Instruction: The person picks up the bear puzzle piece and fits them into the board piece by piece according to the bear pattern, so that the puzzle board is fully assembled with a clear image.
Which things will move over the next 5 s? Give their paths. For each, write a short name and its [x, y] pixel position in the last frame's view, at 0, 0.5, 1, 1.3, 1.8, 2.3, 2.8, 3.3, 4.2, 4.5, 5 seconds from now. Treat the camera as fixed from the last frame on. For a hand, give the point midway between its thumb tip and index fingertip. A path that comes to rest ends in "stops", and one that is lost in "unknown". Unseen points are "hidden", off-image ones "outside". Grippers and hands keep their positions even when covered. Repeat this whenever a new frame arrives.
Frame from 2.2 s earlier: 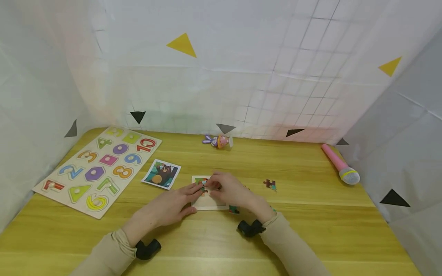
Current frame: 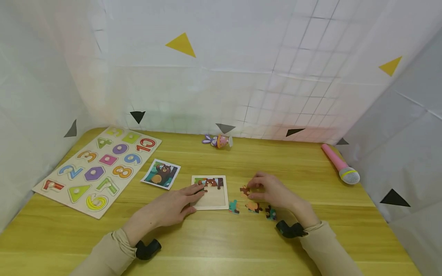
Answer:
brown and orange bear chest puzzle piece: [244, 190] [245, 190] [244, 190] [244, 190] [241, 188] [226, 186] [210, 188] stops
right hand: [252, 194] [252, 194] [252, 193] [252, 192] [249, 188] [234, 186] [218, 191] [215, 191] [216, 193] [217, 192] [215, 189]

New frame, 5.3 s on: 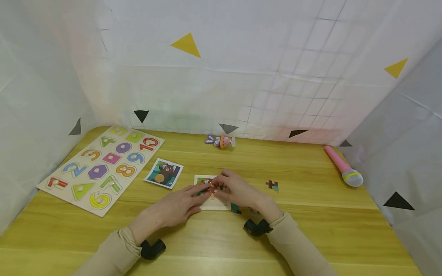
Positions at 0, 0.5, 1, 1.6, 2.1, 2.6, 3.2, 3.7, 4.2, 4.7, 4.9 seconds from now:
right hand: [217, 191] [216, 191] [217, 191] [215, 190] [216, 189] [222, 190] [251, 186] [271, 184] [278, 186] stops

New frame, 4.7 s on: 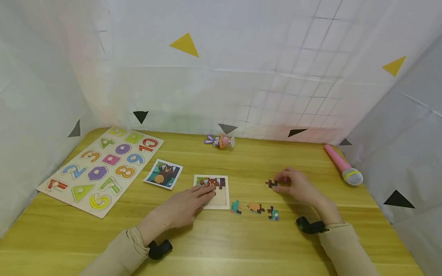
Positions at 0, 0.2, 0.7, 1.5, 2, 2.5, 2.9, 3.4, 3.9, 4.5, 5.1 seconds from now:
dark brown and teal edge puzzle piece: [272, 184] [272, 184] [271, 183] [270, 182] [263, 180] [240, 180] [226, 184] [221, 187] [221, 189] stops
right hand: [278, 185] [279, 185] [278, 185] [276, 185] [269, 182] [246, 182] [234, 187] [227, 189] [225, 192] [227, 193] [229, 192]

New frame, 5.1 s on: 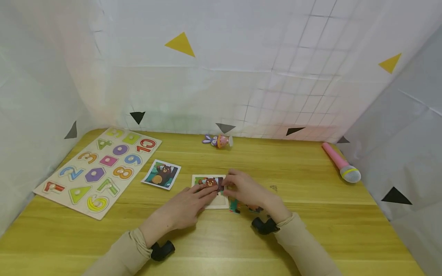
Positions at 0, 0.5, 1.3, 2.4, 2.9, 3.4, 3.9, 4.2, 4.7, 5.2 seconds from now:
teal corner puzzle piece: [234, 206] [234, 206] [233, 204] [233, 201] [225, 197] [207, 197] [200, 198] stops
left hand: [216, 201] [213, 202] [213, 202] [214, 200] [199, 202] unknown
right hand: [227, 191] [241, 195] [240, 207] [241, 204] [235, 201] [216, 200] [209, 201] stops

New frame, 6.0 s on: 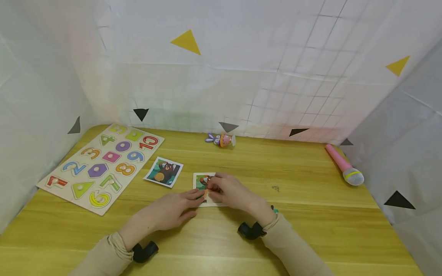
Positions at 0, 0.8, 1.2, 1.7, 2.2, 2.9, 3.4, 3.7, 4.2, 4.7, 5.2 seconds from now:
orange and brown bear belly puzzle piece: hidden hidden [257, 206] [257, 206] [257, 206] [255, 204] [255, 203] [254, 204] [254, 204] [254, 203] [247, 200]
right hand: [214, 193] [221, 194] [246, 192] [262, 194] [265, 207] [262, 205] [261, 205] [261, 205] [262, 207] [262, 206] [255, 204]

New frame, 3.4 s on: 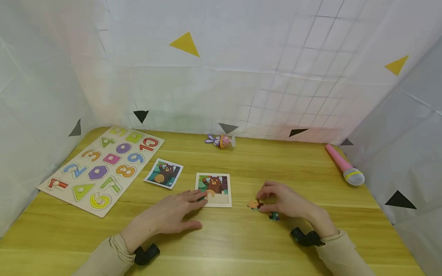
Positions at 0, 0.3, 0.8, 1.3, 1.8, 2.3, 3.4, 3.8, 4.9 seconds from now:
orange and brown bear belly puzzle piece: [255, 204] [254, 204] [254, 204] [254, 204] [247, 201] [227, 196] [213, 196] stops
right hand: [261, 206] [261, 206] [262, 207] [262, 207] [255, 205] [236, 198] [220, 200] [221, 201] [221, 203]

